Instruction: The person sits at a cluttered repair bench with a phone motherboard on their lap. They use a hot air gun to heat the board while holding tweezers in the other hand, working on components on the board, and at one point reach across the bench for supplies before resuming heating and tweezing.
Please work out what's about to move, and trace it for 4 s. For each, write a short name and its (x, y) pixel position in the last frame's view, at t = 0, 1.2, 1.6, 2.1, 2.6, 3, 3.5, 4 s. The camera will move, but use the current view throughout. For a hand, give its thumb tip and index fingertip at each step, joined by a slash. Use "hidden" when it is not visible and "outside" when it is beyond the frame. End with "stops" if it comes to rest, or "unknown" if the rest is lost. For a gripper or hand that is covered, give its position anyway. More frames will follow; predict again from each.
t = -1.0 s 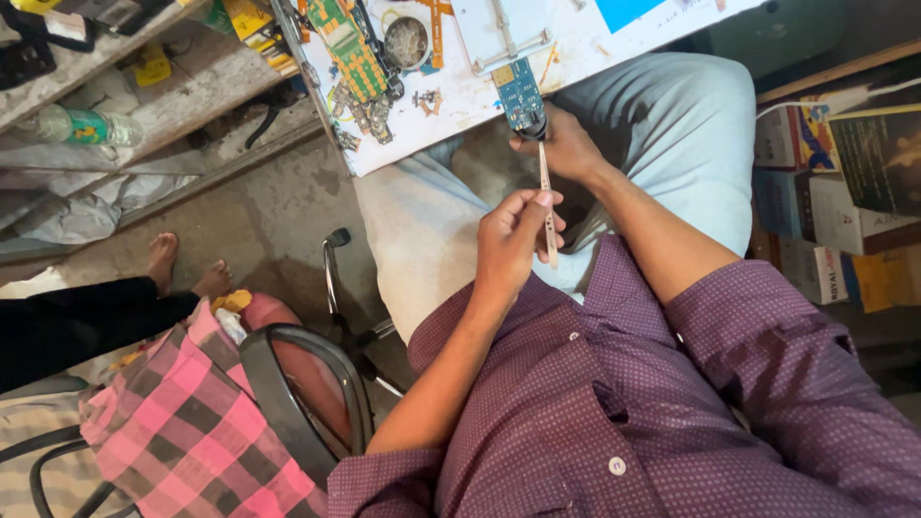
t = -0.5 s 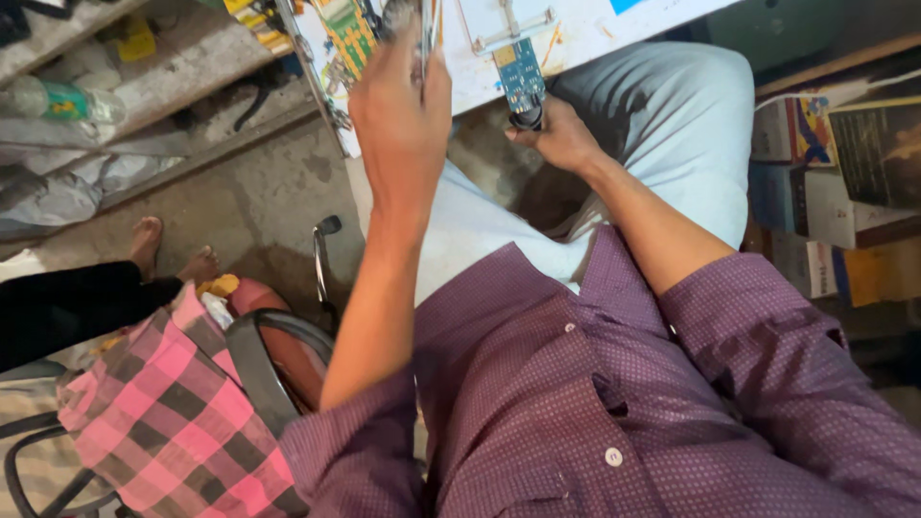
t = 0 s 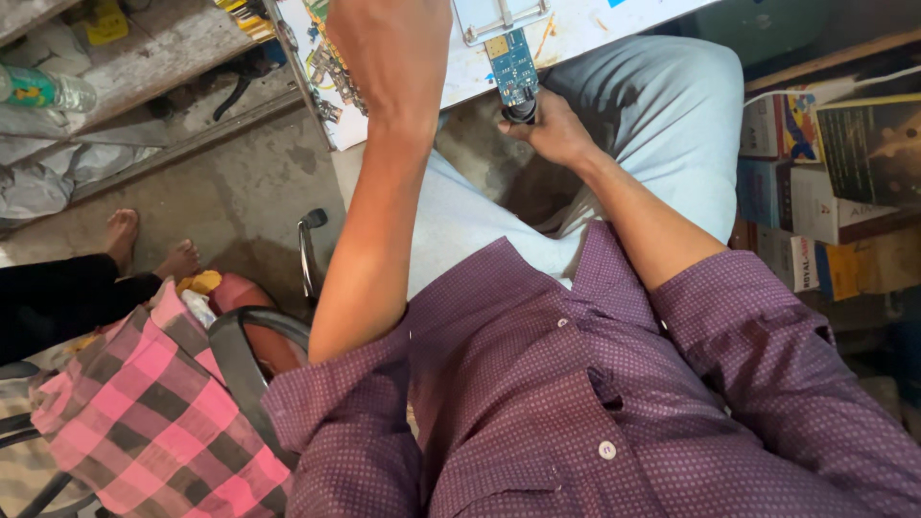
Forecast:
left hand: outside (538, 137)/(524, 122) (535, 138)/(522, 122) (534, 139)/(518, 122) (534, 138)/(521, 117) (536, 136)/(523, 118) (538, 130)/(524, 106) (517, 158)/(507, 134)
right hand: (502, 127)/(512, 105) (513, 149)/(519, 117) (513, 149)/(516, 117) (513, 150)/(516, 117) (524, 135)/(517, 111) (520, 133)/(517, 114) (523, 126)/(512, 101) (511, 135)/(514, 111)

